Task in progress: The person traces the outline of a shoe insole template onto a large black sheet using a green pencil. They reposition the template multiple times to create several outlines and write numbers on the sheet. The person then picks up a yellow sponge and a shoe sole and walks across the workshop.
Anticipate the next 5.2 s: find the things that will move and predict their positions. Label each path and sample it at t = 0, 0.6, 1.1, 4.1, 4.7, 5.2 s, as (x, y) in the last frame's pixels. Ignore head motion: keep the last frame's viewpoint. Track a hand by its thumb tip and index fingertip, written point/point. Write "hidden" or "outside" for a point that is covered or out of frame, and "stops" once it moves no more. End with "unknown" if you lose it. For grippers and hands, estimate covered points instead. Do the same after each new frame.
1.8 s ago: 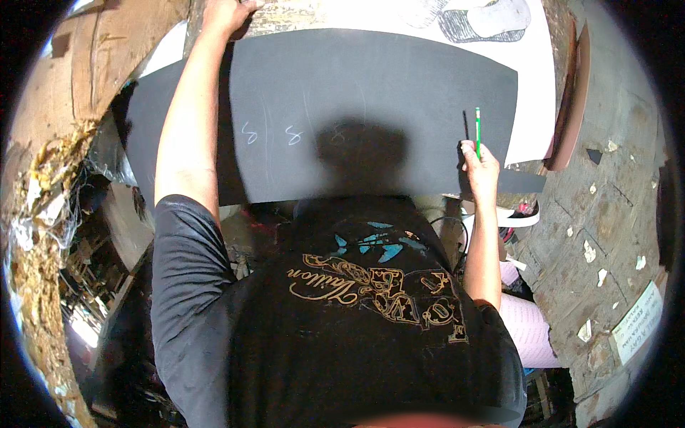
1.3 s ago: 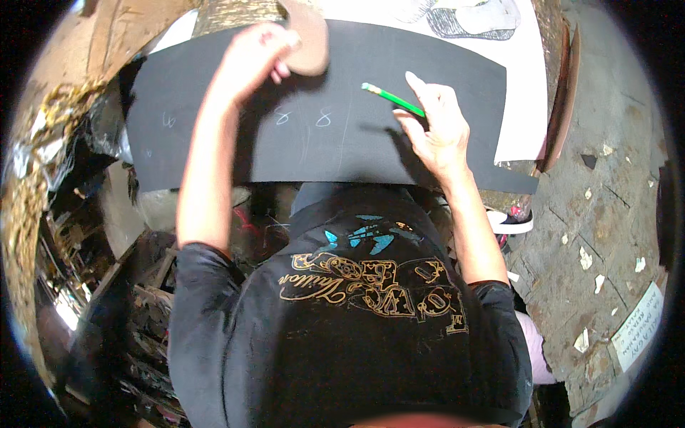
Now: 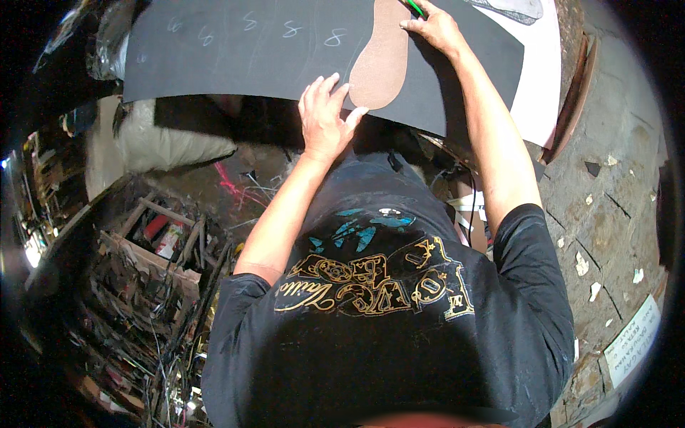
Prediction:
green pencil: (414, 6) (404, 5) (399, 4) (352, 120) (432, 85) outside
left hand: (363, 111)/(347, 87) (362, 111)/(347, 86) (361, 112)/(349, 85) (401, 76)/(405, 68) (387, 62)/(387, 54) (371, 87)/(374, 62)
right hand: (405, 24)/(408, 5) (402, 25)/(406, 3) (398, 26)/(402, 1) (364, 89)/(370, 84) (409, 86)/(413, 89) (386, 5)/(396, 11)

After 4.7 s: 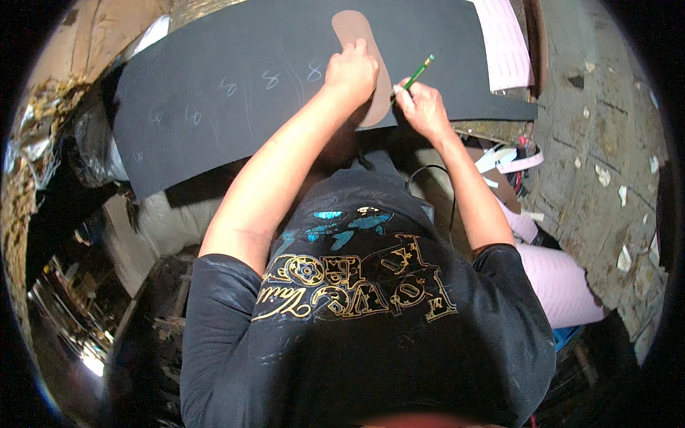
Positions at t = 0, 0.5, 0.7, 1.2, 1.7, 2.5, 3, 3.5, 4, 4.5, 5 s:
green pencil: (413, 78) (342, 1) (364, 15) (415, 54) (393, 9) (394, 13) (377, 27) (358, 46) (372, 3) (447, 80) (419, 140)
brown insole template: (367, 66) (359, 65) (379, 21) (402, 60) stops
left hand: (365, 73)/(362, 66) (362, 101)/(354, 77) (362, 104)/(353, 85) (396, 125)/(382, 103) (404, 123)/(386, 102) (404, 124)/(385, 103) (403, 88)/(394, 75) (417, 97)/(408, 79) (403, 80)/(396, 54) (388, 104)/(401, 54) (414, 79)/(407, 63)
right hand: (395, 88)/(398, 88) (340, 20)/(350, 20) outside (414, 71)/(413, 55) (395, 26)/(394, 8) (394, 28)/(390, 11) outside/(396, 6) (371, 70)/(371, 64) outside (432, 74)/(432, 70) (400, 118)/(402, 105)

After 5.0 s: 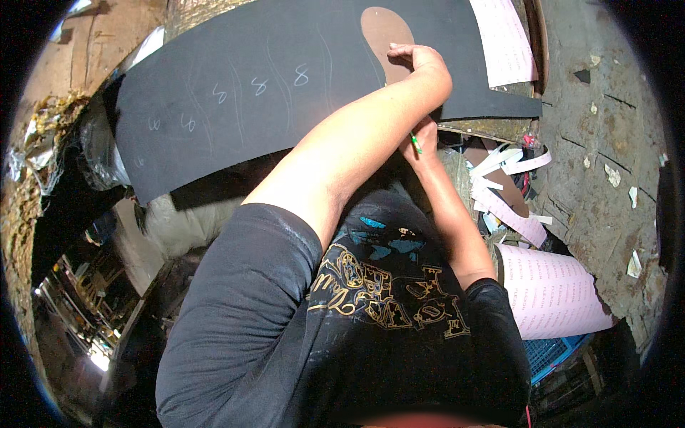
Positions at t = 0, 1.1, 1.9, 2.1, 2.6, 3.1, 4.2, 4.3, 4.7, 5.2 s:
green pencil: (414, 141) (398, 0) (433, 99) (446, 49) (425, 10) (429, 12) (398, 10) (398, 11) (444, 4) (457, 135)
brown insole template: (395, 58) (395, 58) (440, 55) (433, 63) (437, 64) (443, 63) (455, 53) stops
left hand: (410, 78)/(402, 62) (391, 92)/(379, 59) (399, 119)/(395, 103) (419, 123)/(410, 96) (424, 121)/(412, 93) (428, 120)/(413, 92) (440, 81)/(433, 57) (438, 79)/(431, 52) (421, 92)/(431, 52) (432, 90)/(433, 63)
right hand: (394, 120)/(395, 106) (402, 14)/(403, 11) (449, 101)/(443, 90) (441, 69)/(442, 52) (425, 28)/(424, 12) (425, 28)/(423, 10) (398, 18)/(398, 16) (394, 5)/(395, 4) (433, 8)/(434, 8) (445, 133)/(444, 136)

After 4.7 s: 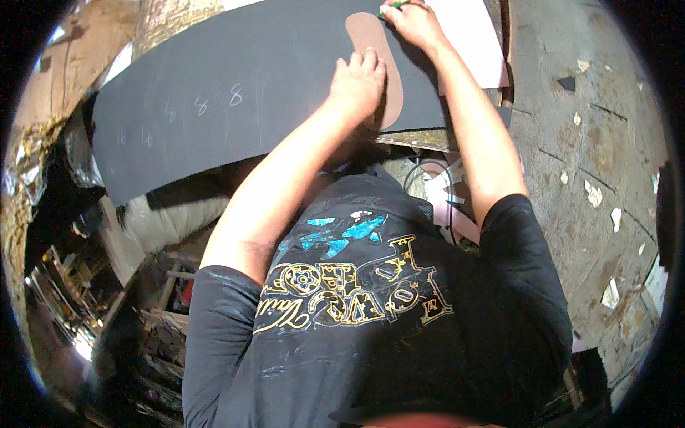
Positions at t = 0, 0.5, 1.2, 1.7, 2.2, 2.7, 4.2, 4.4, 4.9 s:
green pencil: (396, 6) (399, 148) (378, 152) (424, 37) (424, 67) (422, 101) (419, 86) (424, 86) (445, 18)
brown insole template: (378, 68) (378, 68) (378, 68) (378, 68) (387, 48) (410, 51) (405, 43) (406, 44) (413, 40)
left hand: (367, 102)/(379, 59) (377, 100)/(381, 71) (390, 78)/(390, 63) (376, 83)/(375, 66) (361, 98)/(352, 71) (357, 47)/(353, 35) (368, 3)/outside (374, 6)/outside (424, 81)/(418, 63)
right hand: (382, 11)/(387, 11) (384, 147)/(385, 149) (364, 135)/(370, 130) (405, 53)/(411, 54) (371, 4)/outside (421, 115)/(427, 94) (404, 105)/(432, 83) (415, 100)/(433, 87) (428, 26)/(426, 29)

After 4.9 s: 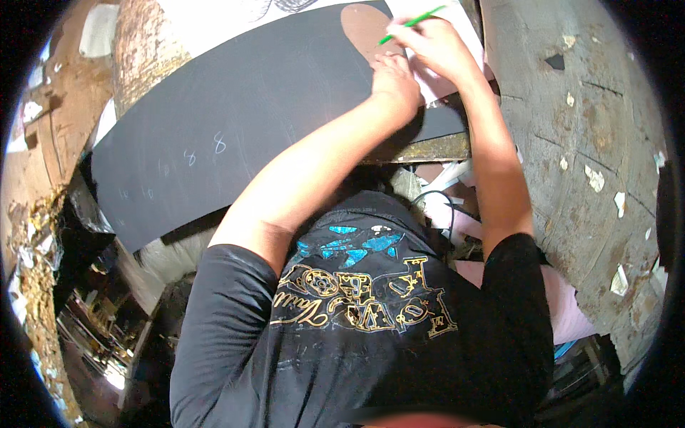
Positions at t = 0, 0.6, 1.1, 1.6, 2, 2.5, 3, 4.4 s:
green pencil: (412, 24) outside outside (448, 54) (439, 132) (393, 128) (441, 104) (416, 60)
left hand: (404, 90)/(396, 72) (403, 78)/(395, 55) (403, 87)/(398, 57) (397, 75)/(395, 52) (387, 79)/(390, 40) (384, 61)/(381, 28) (382, 75)/(381, 32) outside
right hand: (395, 37)/(395, 39) (347, 5)/(349, 3) outside (429, 47)/(427, 49) (416, 128)/(416, 125) (384, 115)/(385, 102) (424, 103)/(426, 100) (395, 87)/(420, 77)

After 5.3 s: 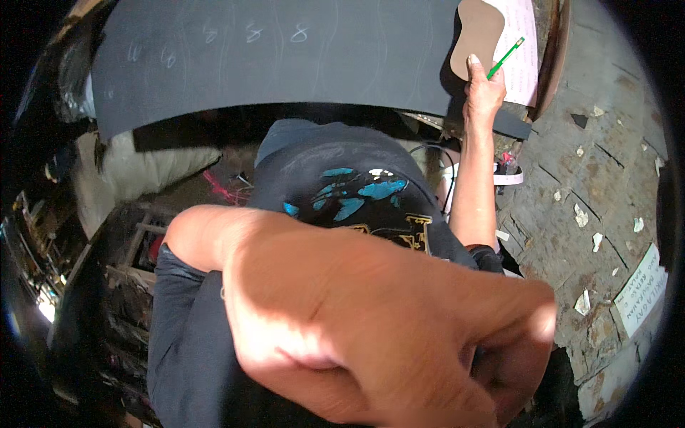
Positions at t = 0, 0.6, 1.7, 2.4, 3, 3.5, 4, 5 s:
green pencil: (504, 59) (514, 81) (415, 63) (441, 66) (439, 58) outside outside (385, 87)
brown insole template: (477, 37) (482, 39) (346, 61) (378, 76) (379, 71) (289, 34) (236, 1) (358, 62)
large black sheet: (308, 31) (308, 31) (310, 39) (294, 48) (272, 37) (317, 56) (330, 45) (330, 45)
left hand: outside (101, 238)/(114, 232) (112, 50)/(97, 71) (89, 113)/(95, 111) (67, 132)/(69, 129) (120, 98)/(124, 97) (170, 67)/(164, 60) (140, 76)/(125, 88)
right hand: (471, 58)/(477, 54) (474, 68)/(481, 69) (409, 79)/(413, 81) (432, 84)/(436, 87) (431, 75)/(437, 79) (374, 2)/(375, 3) outside (385, 109)/(390, 114)

